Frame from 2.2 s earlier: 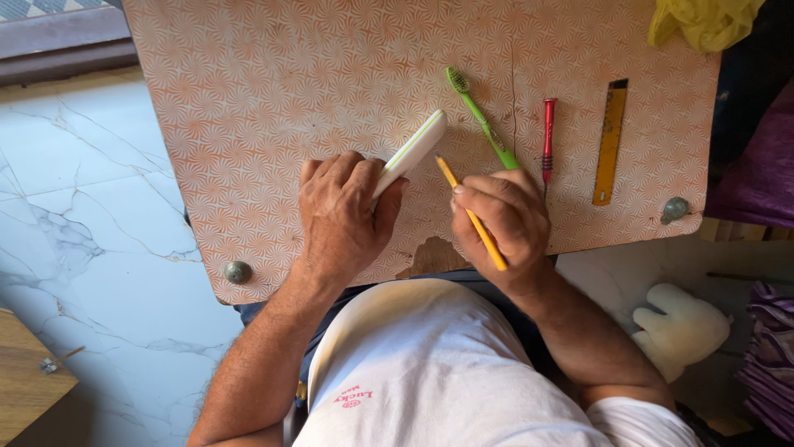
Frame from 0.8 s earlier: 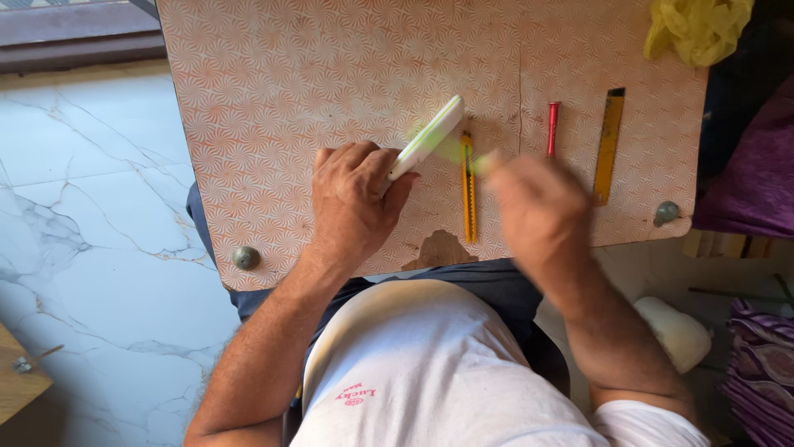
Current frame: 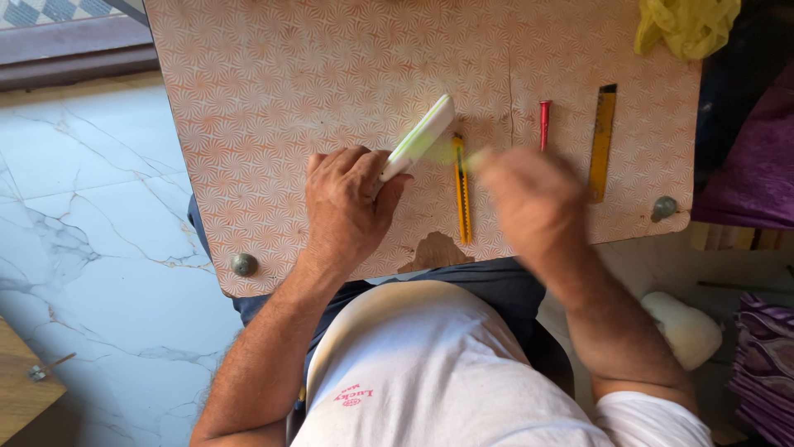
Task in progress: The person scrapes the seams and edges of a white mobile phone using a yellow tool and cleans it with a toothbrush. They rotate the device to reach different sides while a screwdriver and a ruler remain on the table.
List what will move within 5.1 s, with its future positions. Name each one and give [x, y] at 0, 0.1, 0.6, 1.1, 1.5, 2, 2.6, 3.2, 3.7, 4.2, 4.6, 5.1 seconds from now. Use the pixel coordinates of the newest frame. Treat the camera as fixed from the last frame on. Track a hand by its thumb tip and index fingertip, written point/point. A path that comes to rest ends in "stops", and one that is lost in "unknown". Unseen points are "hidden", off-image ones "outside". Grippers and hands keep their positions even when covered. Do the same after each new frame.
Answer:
white mobile phone: [414, 143] [413, 142] [413, 140] [416, 138] [417, 138] [411, 133] [417, 150] [432, 165] [431, 154] [410, 137] stops
yellow utility knife: [462, 189] [462, 189] [462, 189] [462, 189] [462, 189] [482, 190] [479, 188] hidden hidden [499, 184] [497, 165] [448, 197]
green toothbrush: [476, 161] [463, 161] [454, 185] [455, 181] [511, 132] [527, 125] stops
left hand: [409, 180]/[392, 161] [408, 180]/[391, 167] [408, 178]/[395, 162] [406, 178]/[394, 160] [411, 178]/[390, 166] [402, 168]/[388, 144] [396, 174]/[388, 152] [407, 184]/[399, 162] [407, 178]/[394, 152] [394, 168]/[380, 146] [402, 173]/[385, 154] [406, 180]/[389, 158]
right hand: [482, 166]/[480, 164] [475, 168]/[470, 162] [469, 194]/[463, 180] [464, 183]/[461, 179] [516, 147]/[526, 138] [481, 195]/[475, 157] [488, 183]/[475, 174] [414, 189]/[452, 143] [412, 157]/[448, 126] [480, 179]/[502, 170] [496, 167]/[490, 150] [446, 203]/[447, 180]

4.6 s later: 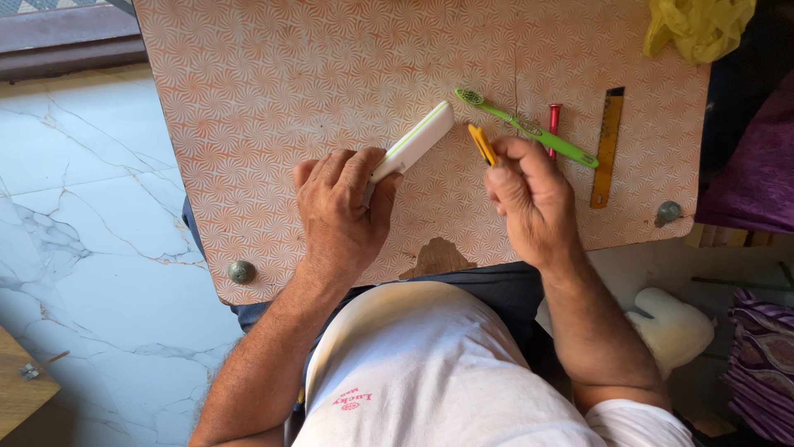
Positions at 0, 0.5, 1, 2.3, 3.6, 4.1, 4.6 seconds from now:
yellow utility knife: [496, 169] [445, 201] [467, 193] [447, 185] [450, 183] [446, 179] [452, 173]
right hand: [495, 171]/[489, 152] [443, 207]/[445, 183] [465, 194]/[470, 182] [446, 185]/[452, 175] [448, 180]/[455, 175] [438, 178]/[446, 170] [442, 172]/[450, 162]

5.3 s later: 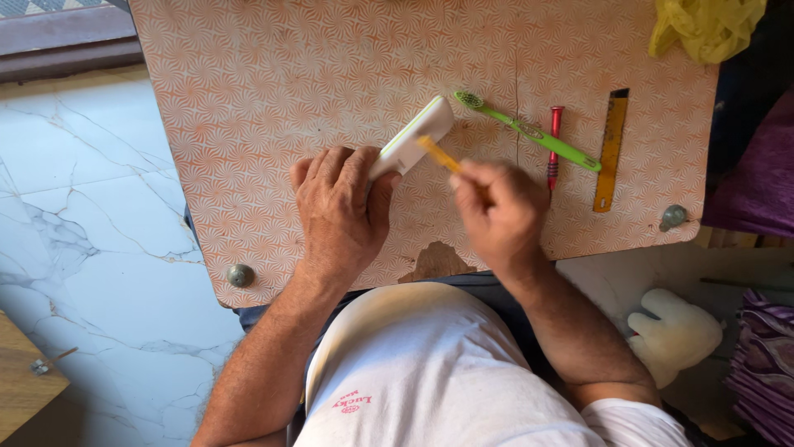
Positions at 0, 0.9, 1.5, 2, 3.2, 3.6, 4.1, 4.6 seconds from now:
yellow utility knife: [464, 175] [462, 194] [454, 194] [454, 195] [473, 175] [455, 185] [448, 179] [464, 167]
left hand: [397, 174]/[377, 153] [394, 177]/[386, 169] [392, 178]/[387, 169] [393, 177]/[389, 169] [389, 179]/[386, 171] [394, 174]/[381, 166] [401, 178]/[374, 152] [394, 174]/[368, 146]
right hand: [457, 174]/[466, 165] [461, 196]/[468, 187] [450, 201]/[458, 188] [451, 198]/[457, 189] [467, 175]/[479, 166] [447, 189]/[455, 177] [439, 183]/[449, 171] [457, 169]/[466, 156]

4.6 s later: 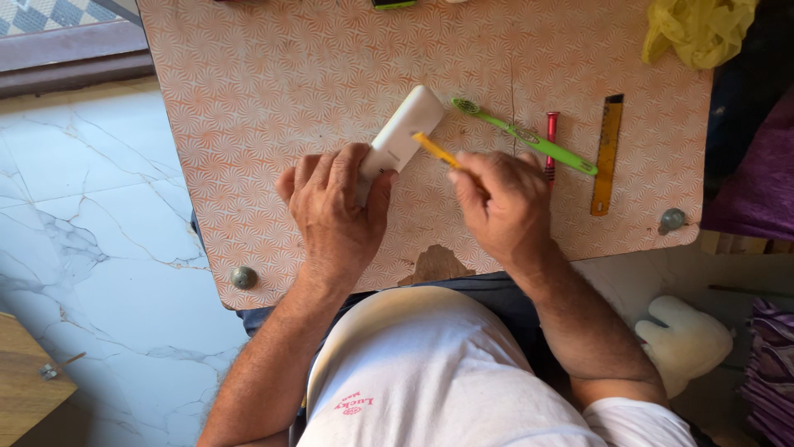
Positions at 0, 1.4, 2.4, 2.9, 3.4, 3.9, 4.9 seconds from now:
white mobile phone: [398, 140] [398, 135] [396, 146] [411, 169] [414, 196] [398, 204] [389, 195]
yellow utility knife: [460, 168] [435, 169] [483, 82] [457, 121] [483, 196] [468, 219] [457, 157]
left hand: [393, 175]/[366, 148] [393, 184]/[357, 145] [389, 186]/[357, 149] [395, 205]/[369, 157] [381, 203]/[375, 149] [411, 214]/[374, 154] [338, 177]/[358, 159]
right hand: [454, 170]/[461, 157] [425, 174]/[427, 161] [492, 103]/[487, 92] [441, 136]/[445, 128] [461, 213]/[461, 197] [439, 229]/[459, 208] [448, 163]/[469, 160]

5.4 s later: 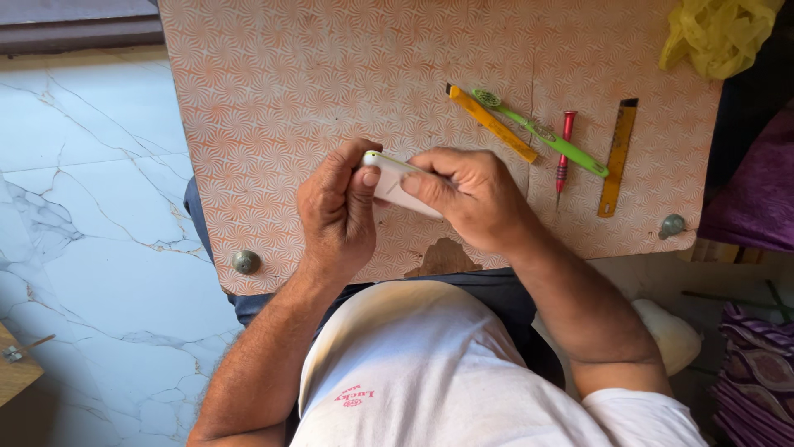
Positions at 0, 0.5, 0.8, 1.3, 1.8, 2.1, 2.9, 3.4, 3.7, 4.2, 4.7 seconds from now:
white mobile phone: [409, 185] [412, 182] [417, 181] [420, 182] [420, 182] [421, 165] [424, 157] [420, 155] [421, 155] [430, 154] [430, 153]
yellow utility knife: [493, 123] [493, 123] [493, 123] [493, 123] [493, 123] [491, 124] [497, 98] [489, 174] [508, 146] [503, 191] [490, 180]
left hand: [372, 164]/[376, 148] [381, 163]/[378, 145] [388, 166]/[382, 149] [395, 170]/[385, 150] [394, 170]/[385, 151] [391, 165]/[384, 145] [409, 168]/[384, 142] [405, 162]/[384, 131] [412, 168]/[386, 149] [415, 175]/[405, 149] [416, 172]/[403, 154]
right hand: [404, 183]/[402, 186] [428, 188]/[397, 179] [432, 183]/[403, 178] [436, 184]/[406, 179] [434, 181]/[410, 181] [492, 130]/[506, 113] [504, 101]/[510, 93] [487, 189]/[493, 154] [506, 178]/[501, 148] [503, 190]/[490, 171] [476, 181]/[483, 169]

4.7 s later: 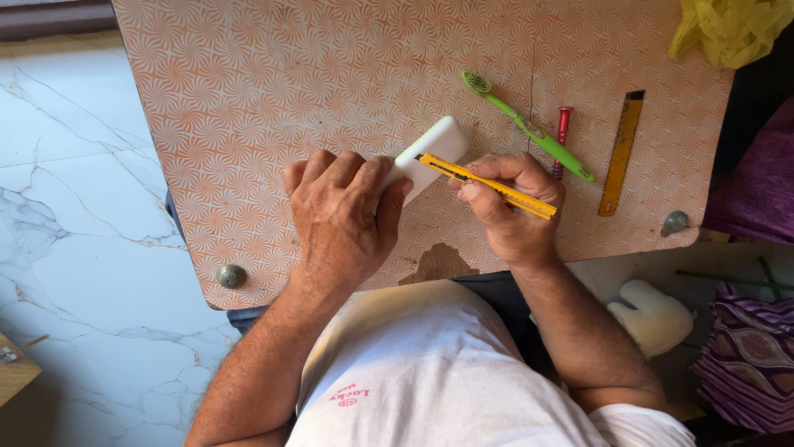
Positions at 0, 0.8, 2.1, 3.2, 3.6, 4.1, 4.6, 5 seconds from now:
white mobile phone: [421, 161] [421, 161] [420, 161] [420, 159] [421, 161] [418, 167] [416, 173] [434, 184]
yellow utility knife: [486, 186] [484, 186] [484, 187] [482, 188] [477, 197] [479, 166] [461, 178] [535, 159]
left hand: [406, 182]/[392, 163] [405, 182]/[391, 164] [406, 181]/[392, 163] [405, 181]/[392, 163] [405, 182]/[391, 164] [404, 184]/[387, 167] [405, 187]/[390, 171] [388, 189]/[389, 177]
right hand: [471, 186]/[479, 174] [466, 186]/[474, 177] [466, 186]/[475, 177] [465, 184]/[474, 175] [459, 192]/[470, 186] [444, 168]/[456, 151] [439, 186]/[447, 158] [482, 182]/[514, 159]

